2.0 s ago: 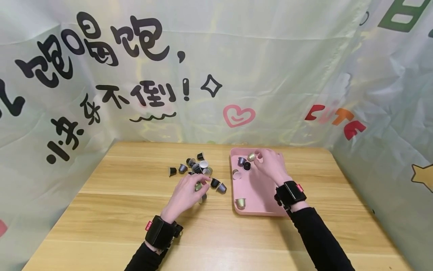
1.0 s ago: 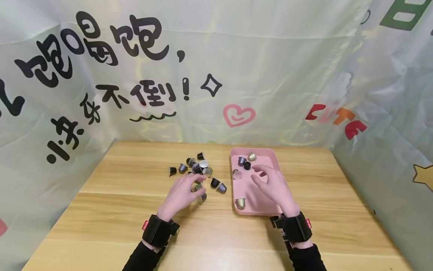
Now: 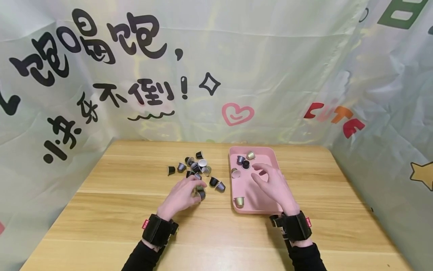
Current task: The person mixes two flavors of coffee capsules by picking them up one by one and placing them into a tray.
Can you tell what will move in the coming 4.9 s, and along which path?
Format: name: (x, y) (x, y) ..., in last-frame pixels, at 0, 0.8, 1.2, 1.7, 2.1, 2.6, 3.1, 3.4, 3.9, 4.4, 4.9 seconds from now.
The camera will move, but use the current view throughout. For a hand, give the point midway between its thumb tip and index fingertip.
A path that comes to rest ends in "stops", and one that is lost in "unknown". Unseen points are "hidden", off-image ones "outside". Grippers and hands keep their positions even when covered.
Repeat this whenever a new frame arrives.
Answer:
gray coffee capsule with silver lid: (202, 195) (201, 195) (201, 196) (200, 197) (199, 198) (198, 197) (200, 195) (202, 193) (206, 188) (218, 183) (229, 180)
left hand: (206, 195) (206, 197) (207, 200) (207, 201) (206, 202) (207, 202) (207, 198) (210, 194) (213, 187) (224, 183) (239, 182)

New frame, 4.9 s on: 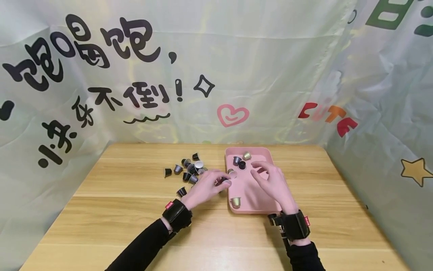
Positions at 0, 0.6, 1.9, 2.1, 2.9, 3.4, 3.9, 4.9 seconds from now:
gray coffee capsule with silver lid: (224, 181) (233, 192) stops
left hand: (235, 182) (235, 182) (199, 179) stops
right hand: (256, 169) (257, 169) (239, 180) (233, 183) (217, 189) (216, 188) (216, 188) (219, 192)

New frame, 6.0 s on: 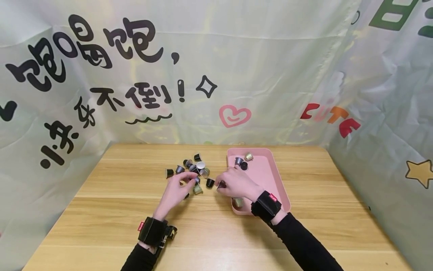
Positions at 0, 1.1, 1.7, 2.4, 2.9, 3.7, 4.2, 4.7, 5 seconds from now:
blue-gray coffee capsule: (223, 184) (252, 178) (262, 183) (256, 186) (250, 184) (248, 191) stops
left hand: (199, 179) (200, 181) (200, 181) (200, 181) (200, 181) (200, 181) (200, 182) (202, 184) (203, 189)
right hand: (221, 189) (251, 181) (262, 187) (256, 189) (251, 188) (252, 184) (249, 184) stops

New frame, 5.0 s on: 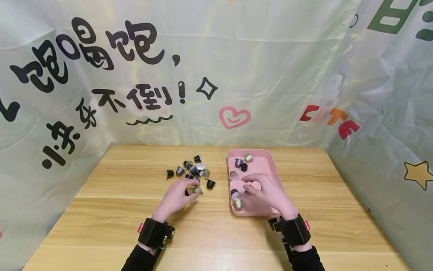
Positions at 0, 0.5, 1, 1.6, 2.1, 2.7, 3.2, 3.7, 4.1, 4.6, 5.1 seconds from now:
black coffee capsule: (186, 193) (186, 193) (186, 193) (186, 193) (185, 195) (184, 195) (182, 195) (183, 194) (185, 193) (201, 189) (220, 187)
left hand: (203, 190) (201, 195) (199, 198) (197, 200) (193, 200) (191, 198) (189, 197) (190, 194) (193, 193) (209, 190) (228, 189)
right hand: (246, 185) (247, 185) (247, 186) (247, 185) (247, 185) (247, 186) (248, 185) (250, 184) (252, 181) (257, 177) (260, 175)

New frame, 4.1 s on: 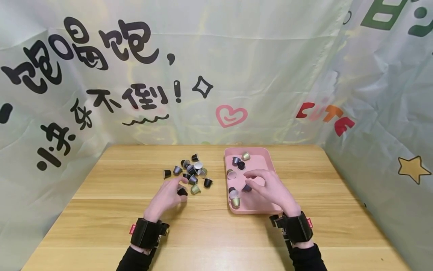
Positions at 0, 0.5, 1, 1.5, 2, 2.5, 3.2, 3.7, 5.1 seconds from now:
black coffee capsule: (182, 192) (198, 187) (217, 186) (229, 181) (236, 179) (235, 182) stops
left hand: (190, 192) (206, 189) (225, 187) (238, 182) (245, 180) (244, 181) (221, 183) (197, 181) (194, 180)
right hand: (249, 179) (254, 175) (256, 173) (256, 173) (256, 173) (256, 173) (255, 174) (248, 178) (226, 178)

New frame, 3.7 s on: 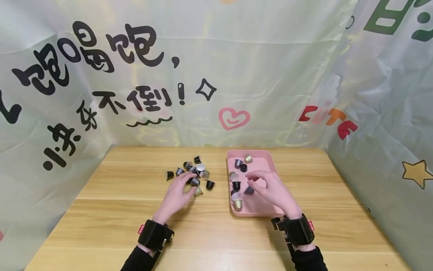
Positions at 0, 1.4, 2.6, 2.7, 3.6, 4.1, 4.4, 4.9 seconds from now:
right hand: (250, 180) (229, 180) (222, 181) (221, 181) (220, 182) (214, 185) (212, 187) (214, 189)

